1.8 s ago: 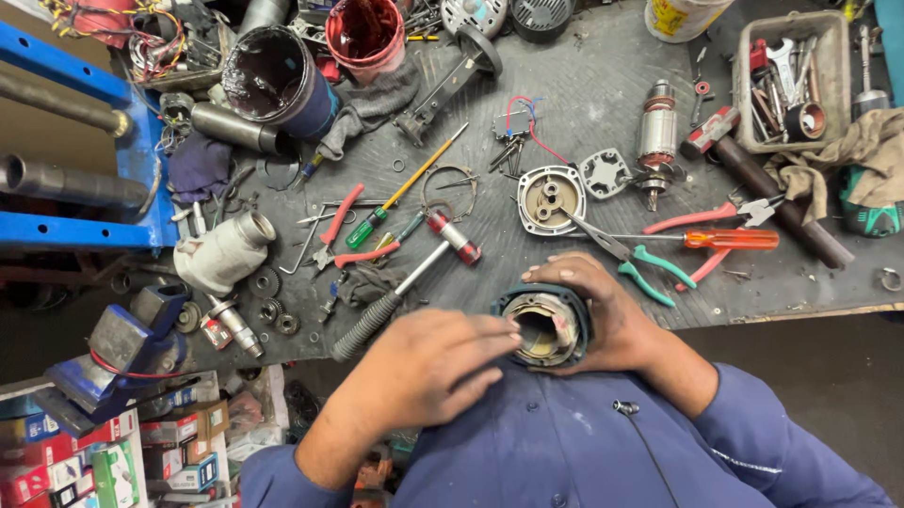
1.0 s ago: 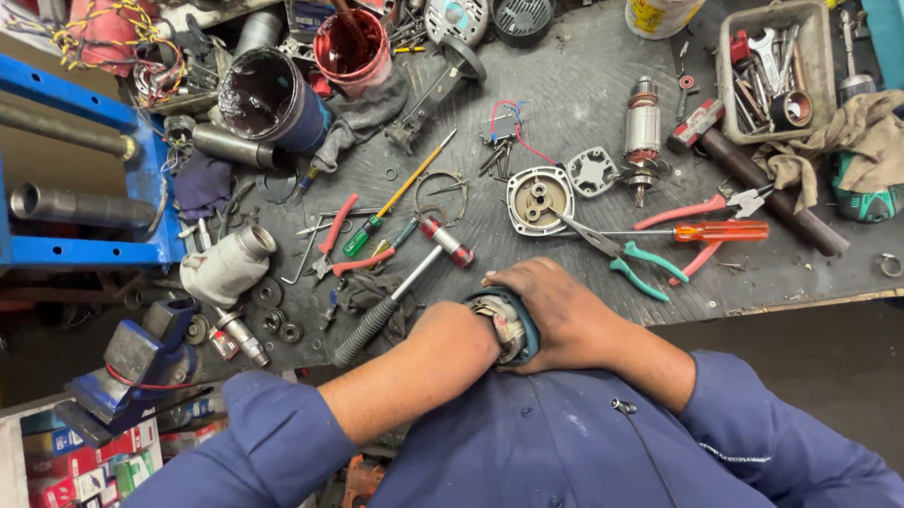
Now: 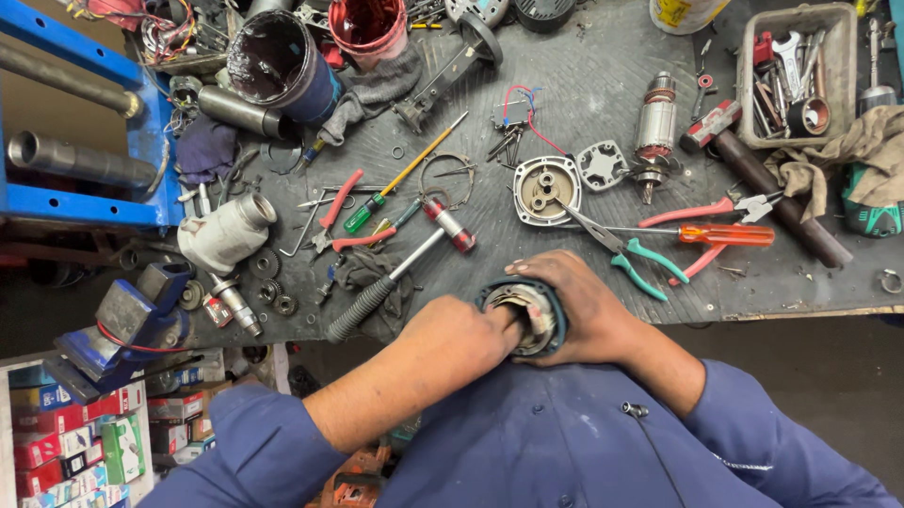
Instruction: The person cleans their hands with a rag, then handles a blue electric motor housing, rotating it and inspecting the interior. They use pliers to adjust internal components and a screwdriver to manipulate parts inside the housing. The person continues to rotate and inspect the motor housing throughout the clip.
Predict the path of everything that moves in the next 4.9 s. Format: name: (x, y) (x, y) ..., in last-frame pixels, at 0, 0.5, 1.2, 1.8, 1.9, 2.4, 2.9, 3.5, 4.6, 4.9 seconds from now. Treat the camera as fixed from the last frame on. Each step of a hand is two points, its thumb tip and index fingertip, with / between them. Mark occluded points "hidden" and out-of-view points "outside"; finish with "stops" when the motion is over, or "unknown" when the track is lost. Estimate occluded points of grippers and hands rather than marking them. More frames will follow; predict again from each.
blue electric motor housing: (523, 316) (564, 292) (533, 315) (523, 318) (521, 320) (542, 317) (542, 302) (559, 292) (603, 288) (619, 281)
green-handled screwdriver with yellow shaft: (401, 176) (401, 176) (350, 210) (466, 336) (477, 337) (512, 334) (539, 338) hidden (401, 249) (312, 223)
left hand: (494, 342)/(502, 333) (341, 215)/(332, 184) (314, 255)/(269, 242) (444, 389)/(446, 379) (464, 395)/(475, 383) (514, 374)/(530, 352) (541, 378)/(576, 343) (562, 339)/(594, 318) (342, 234)/(302, 212) (254, 245)/(240, 241)
right hand: (524, 357)/(520, 273) (555, 338)/(575, 247) (538, 356)/(547, 271) (526, 361)/(543, 282) (524, 362)/(538, 284) (534, 359)/(558, 275) (536, 347)/(543, 273) (552, 353)/(558, 263) (595, 341)/(599, 252) (647, 330)/(662, 224)

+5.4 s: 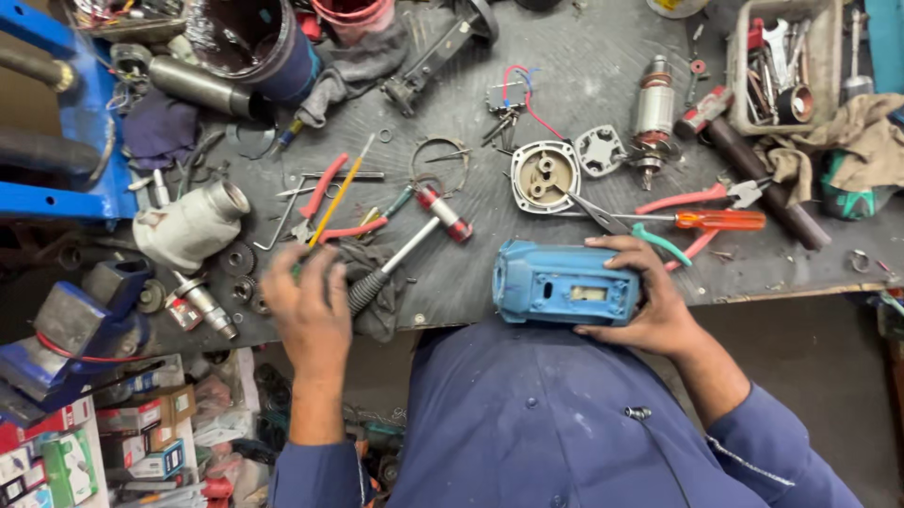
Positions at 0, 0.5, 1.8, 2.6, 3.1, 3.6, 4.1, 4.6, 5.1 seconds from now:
blue electric motor housing: (568, 284) (538, 273) (537, 277) (539, 271) (523, 246) (548, 268) stops
teal-handled needle-nose pliers: (630, 233) (630, 233) (519, 216) (447, 209) (509, 213) (515, 234) (531, 253) (516, 245) (526, 260)
left hand: (339, 267)/(324, 249) (354, 271)/(344, 259) (541, 244)/(531, 181) (476, 260)/(494, 256) (511, 279)/(539, 273) (524, 295)/(531, 275) (532, 304)/(539, 288) (524, 273)/(514, 222) (551, 292)/(535, 240)
right hand: (582, 331)/(606, 265) (566, 317)/(567, 246) (561, 232)/(544, 214) (537, 305)/(541, 247) (539, 306)/(538, 245) (535, 305)/(539, 243) stops

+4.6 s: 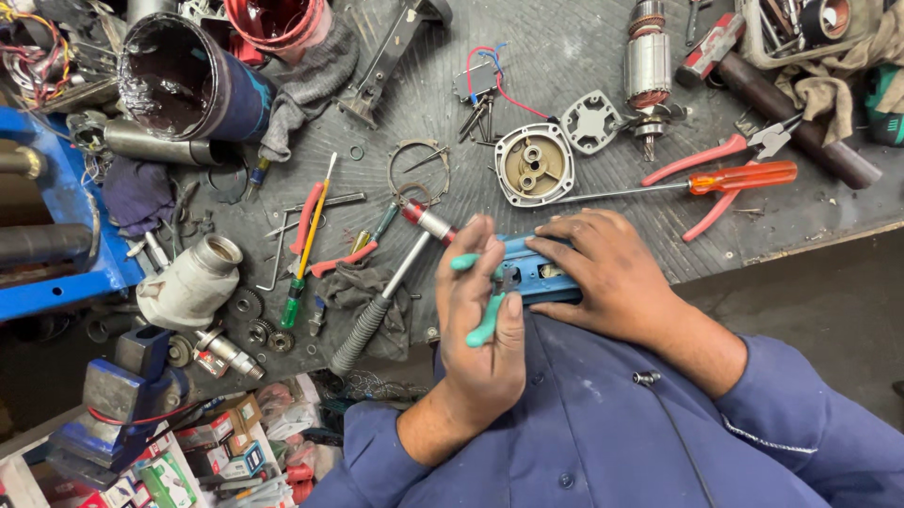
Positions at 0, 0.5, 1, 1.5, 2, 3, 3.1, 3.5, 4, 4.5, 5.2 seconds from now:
blue electric motor housing: (541, 268) (542, 271) (536, 271) (547, 263) (550, 265) (556, 274) (556, 272) (536, 280) (541, 282) (539, 283) (515, 283)
teal-handled needle-nose pliers: (490, 291) (508, 293) (476, 304) (489, 290) (371, 333) (455, 349) (455, 348) (450, 347) (455, 345) (453, 351) (453, 339)
left hand: (513, 299)/(494, 244) (551, 304)/(522, 256) (521, 345)/(478, 317) (529, 335)/(499, 307) (388, 362)/(385, 333) (476, 280)/(495, 296) (471, 284)/(503, 291) (465, 282)/(513, 295) (468, 281)/(511, 301) (456, 293)/(512, 292) (456, 296)/(506, 287)
right hand: (541, 310)/(533, 242) (539, 312)/(533, 239) (537, 311)/(531, 241) (612, 256)/(630, 212) (631, 206)/(593, 242) (632, 264)/(627, 257) (633, 267)/(644, 248) (537, 326)/(545, 263) (531, 325)/(538, 267) (526, 325)/(534, 267) (535, 306)/(526, 283)

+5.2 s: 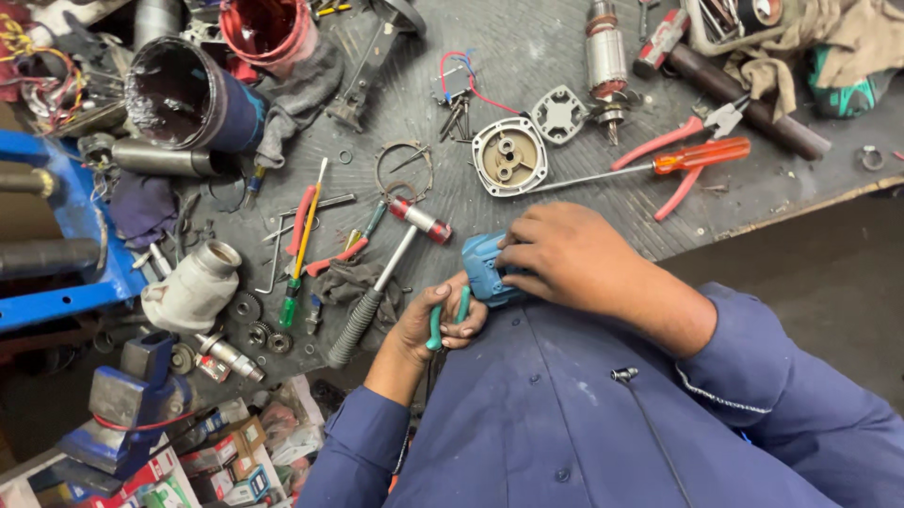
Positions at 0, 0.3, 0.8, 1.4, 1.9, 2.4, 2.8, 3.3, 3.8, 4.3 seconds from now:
blue electric motor housing: (497, 265) (495, 264) (494, 262) (503, 259) (524, 258) (524, 259) (513, 258) (502, 256) stops
teal-handled needle-nose pliers: (444, 327) (437, 323) (431, 314) (421, 309) (420, 308) (435, 319) (442, 314) (430, 318) (433, 315) (425, 318)
left hand: (444, 285)/(493, 276) (443, 276)/(496, 270) (447, 277)/(502, 273) (456, 273)/(497, 282) (476, 284)/(508, 298) (490, 268)/(492, 318) (470, 266)/(495, 296) (432, 263)/(494, 262) (440, 261)/(505, 276) (437, 257)/(498, 270)
right hand: (516, 286)/(507, 264) (514, 286)/(503, 260) (509, 273)/(506, 255) (513, 262)/(512, 248) (546, 256)/(556, 247) (541, 254)/(551, 245) (528, 250)/(536, 236) (514, 255)/(519, 241) (520, 263)/(523, 248) (523, 270)/(518, 256)

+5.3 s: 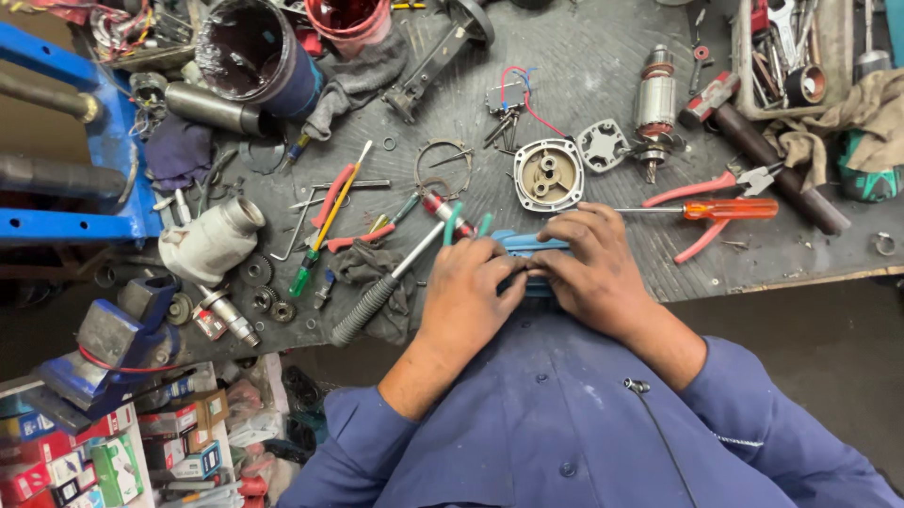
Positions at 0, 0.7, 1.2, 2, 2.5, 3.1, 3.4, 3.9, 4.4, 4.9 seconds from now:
blue electric motor housing: (528, 258) (565, 287) (555, 288) (577, 324) (552, 302) (565, 306) (548, 289) (548, 289) (539, 307) (536, 332)
left hand: (524, 280)/(518, 266) (510, 285)/(498, 272) (500, 286)/(497, 277) (501, 299)/(502, 291) (506, 295)/(494, 256) (541, 300)/(543, 253) (529, 281)/(531, 248) (528, 282)/(534, 246) (529, 377)/(529, 318) (527, 433)/(536, 362)
right hand: (535, 275)/(538, 259) (577, 332)/(595, 242) (541, 339)/(588, 235) (557, 339)/(616, 300) (551, 359)/(586, 243) (595, 305)/(578, 256) (583, 282)/(562, 246) (569, 280)/(558, 246) (569, 298)/(553, 258) (569, 349)/(560, 316)

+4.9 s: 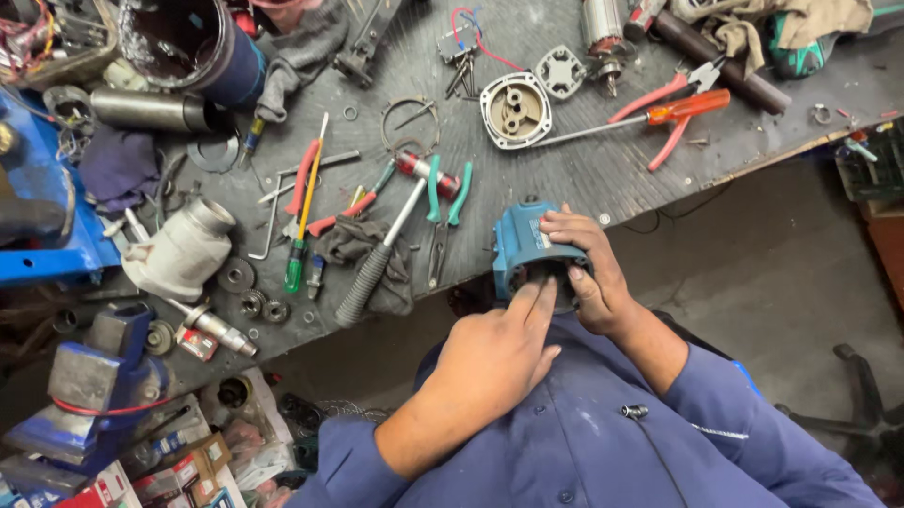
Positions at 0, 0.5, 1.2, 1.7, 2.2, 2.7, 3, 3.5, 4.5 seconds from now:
blue electric motor housing: (537, 254) (506, 265) (516, 262) (549, 231) (551, 209) stops
long orange-handled screwdriver: (647, 117) (647, 117) (647, 117) (647, 117) (647, 117) (647, 117) (618, 124) (726, 128) (554, 276)
left hand: (549, 358)/(542, 288) (522, 334)/(517, 324) (543, 328)/(547, 270) (511, 292)/(502, 255) (497, 240)/(484, 207) (412, 245)/(406, 231) (427, 239)/(422, 224) (468, 212)/(478, 186) (566, 300)/(565, 262)
right hand: (570, 266)/(554, 238) (509, 310)/(504, 284) (552, 267)/(541, 240) (577, 214)/(569, 188) (567, 204)/(565, 168) (562, 265)/(565, 163) (629, 136)/(625, 115) (725, 111)/(730, 101) (568, 251)/(555, 161)

